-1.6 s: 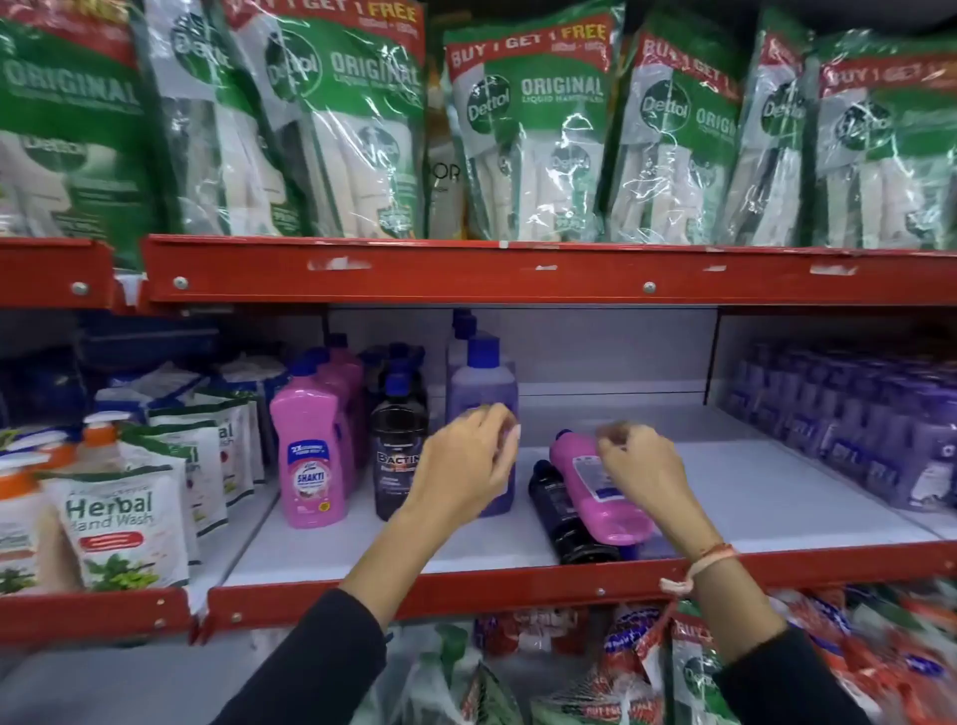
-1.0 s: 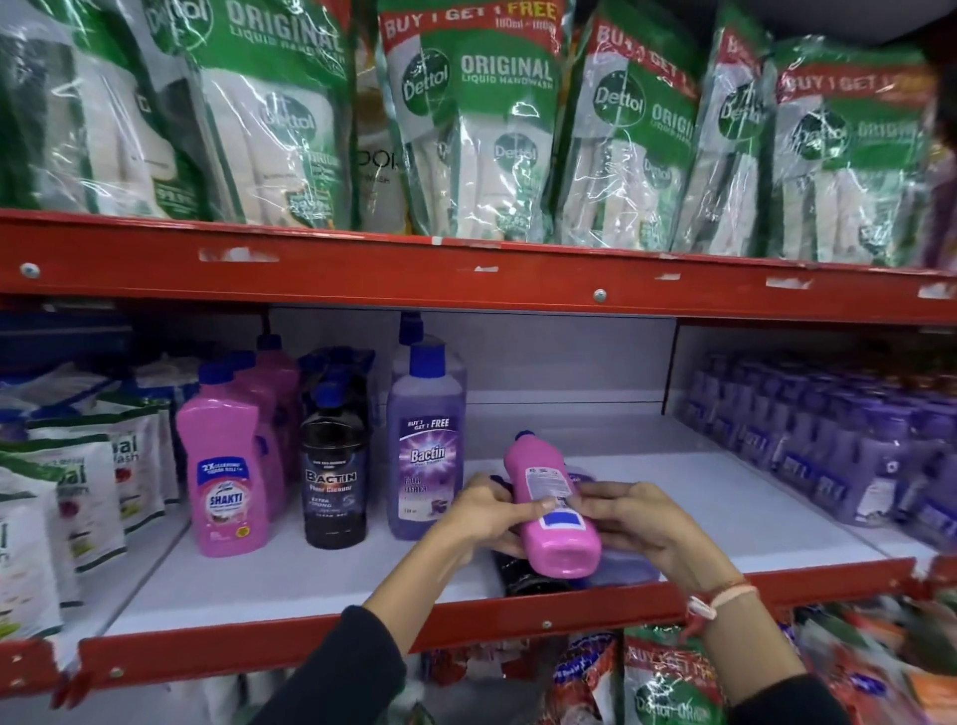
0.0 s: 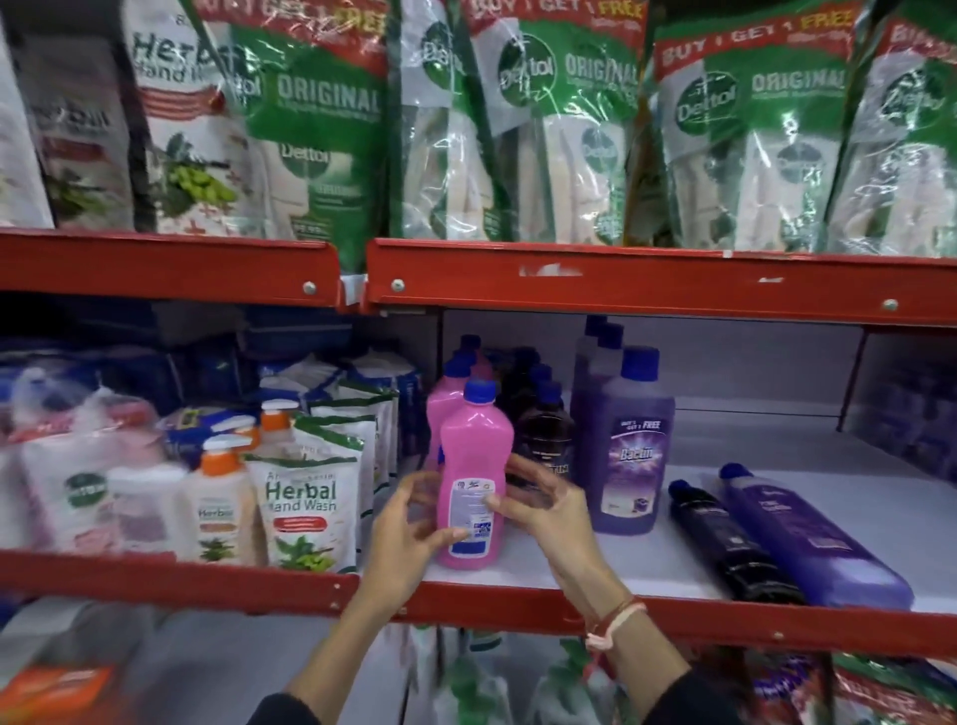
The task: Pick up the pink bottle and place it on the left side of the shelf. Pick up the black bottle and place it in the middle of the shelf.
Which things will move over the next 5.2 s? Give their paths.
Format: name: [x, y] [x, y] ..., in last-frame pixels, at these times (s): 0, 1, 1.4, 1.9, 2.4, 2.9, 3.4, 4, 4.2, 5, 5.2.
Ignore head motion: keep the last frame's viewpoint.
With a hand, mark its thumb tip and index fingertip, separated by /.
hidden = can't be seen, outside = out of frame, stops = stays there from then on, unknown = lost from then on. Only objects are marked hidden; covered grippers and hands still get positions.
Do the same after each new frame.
pink Shakti cleaner bottle: [474, 475] [459, 473] stops
black Bactin floor cleaner bottle: [730, 544] [730, 544] [730, 544] [730, 544] [730, 540] [714, 502] [576, 489] [573, 492] [569, 492] [549, 483] [550, 484]
left hand: [471, 535]/[444, 481] [468, 518]/[435, 475] [465, 515]/[424, 472] [495, 492]/[470, 467] [753, 526]/[716, 547] [717, 534]/[687, 478] [575, 526]/[547, 471] [573, 523]/[552, 484] [579, 524]/[547, 480] [574, 512]/[523, 487] [570, 514]/[520, 485]
right hand: [490, 506]/[502, 460] [481, 496]/[470, 484] [464, 516]/[474, 462] [567, 517]/[567, 493] [756, 538]/[745, 532] [727, 525]/[741, 473] [585, 522]/[607, 457] [581, 537]/[593, 506] [577, 542]/[580, 494] [564, 532]/[568, 512] [565, 532]/[569, 511]

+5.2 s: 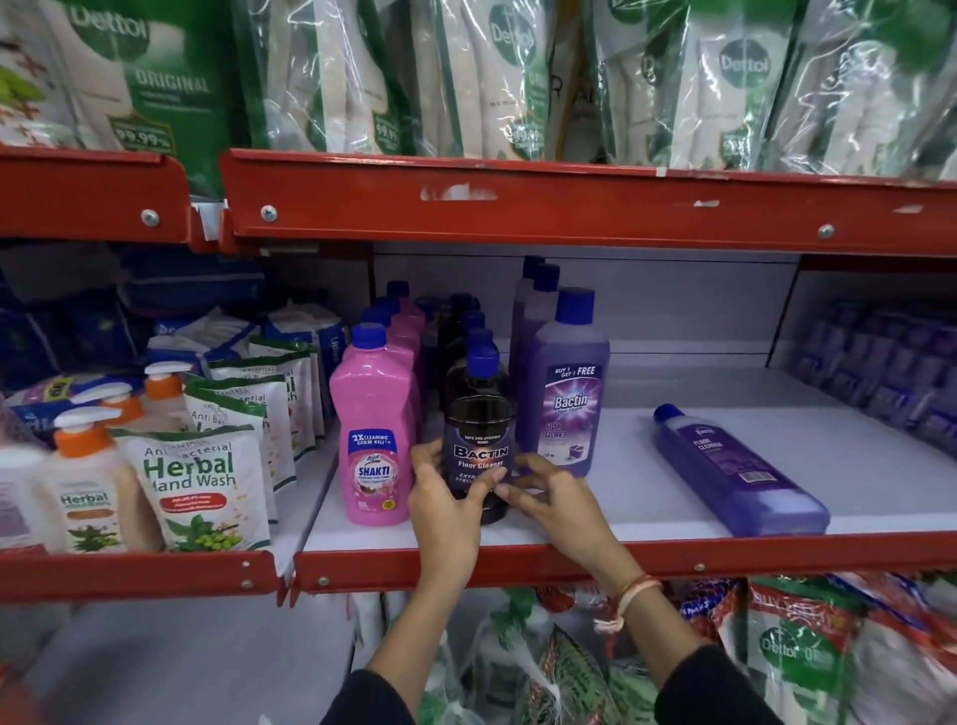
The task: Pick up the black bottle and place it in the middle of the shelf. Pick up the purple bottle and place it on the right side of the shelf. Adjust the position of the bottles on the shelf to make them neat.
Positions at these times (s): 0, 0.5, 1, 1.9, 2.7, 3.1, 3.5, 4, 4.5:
purple Bactin floor cleaner bottle: [737, 472] [737, 472] [723, 471] [599, 420] [596, 420] [586, 412] stops
left hand: [500, 468]/[448, 442] [598, 432]/[585, 411] [731, 446]/[693, 466] [594, 453]/[552, 404] [643, 496]/[549, 410] [601, 473]/[540, 439] [588, 476]/[533, 433] [581, 477]/[533, 425] [344, 435]/[320, 405]
right hand: [496, 486]/[502, 464] [632, 444]/[625, 434] [732, 440]/[730, 465] [620, 425]/[644, 381] [609, 433]/[605, 426] [629, 424]/[611, 408] [624, 425]/[605, 410] [614, 434]/[634, 409] [374, 458]/[401, 407]

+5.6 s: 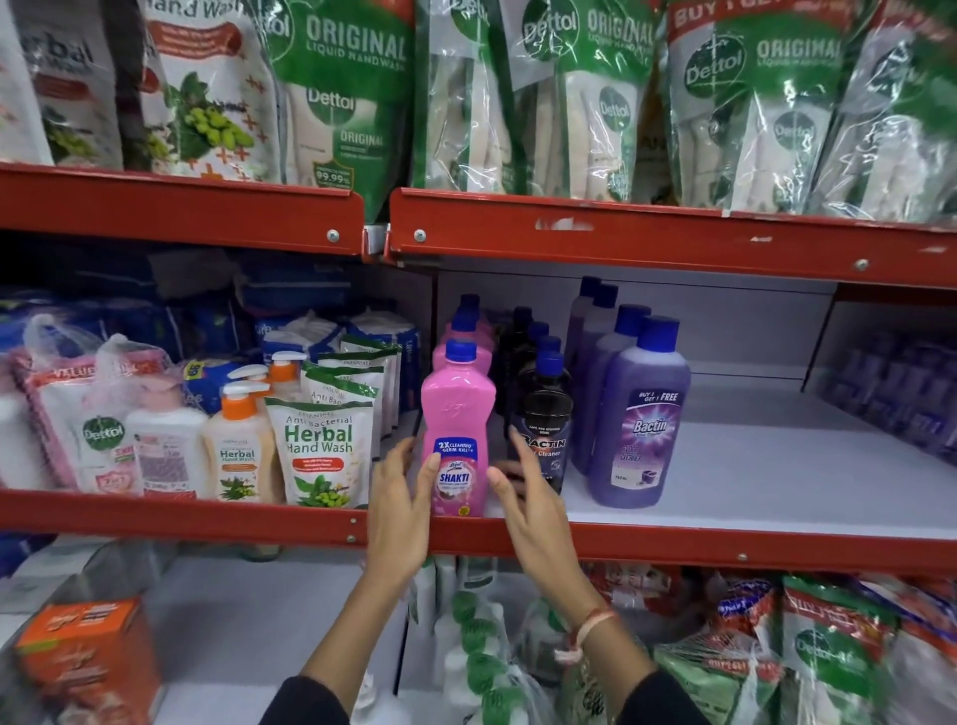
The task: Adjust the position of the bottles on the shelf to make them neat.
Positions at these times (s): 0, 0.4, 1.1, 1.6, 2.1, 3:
black Bactin floor cleaner bottle: [544, 428] [545, 430] [550, 450] stops
left hand: [439, 455]/[418, 435] [565, 470]/[519, 417] [544, 457]/[525, 434] [548, 459]/[520, 445] [557, 491]/[537, 440] [639, 459]/[606, 457]
right hand: [493, 468]/[510, 425] [579, 449]/[585, 422] [576, 466]/[597, 414] [574, 467]/[591, 414] [646, 460]/[634, 438] [674, 455]/[685, 416]

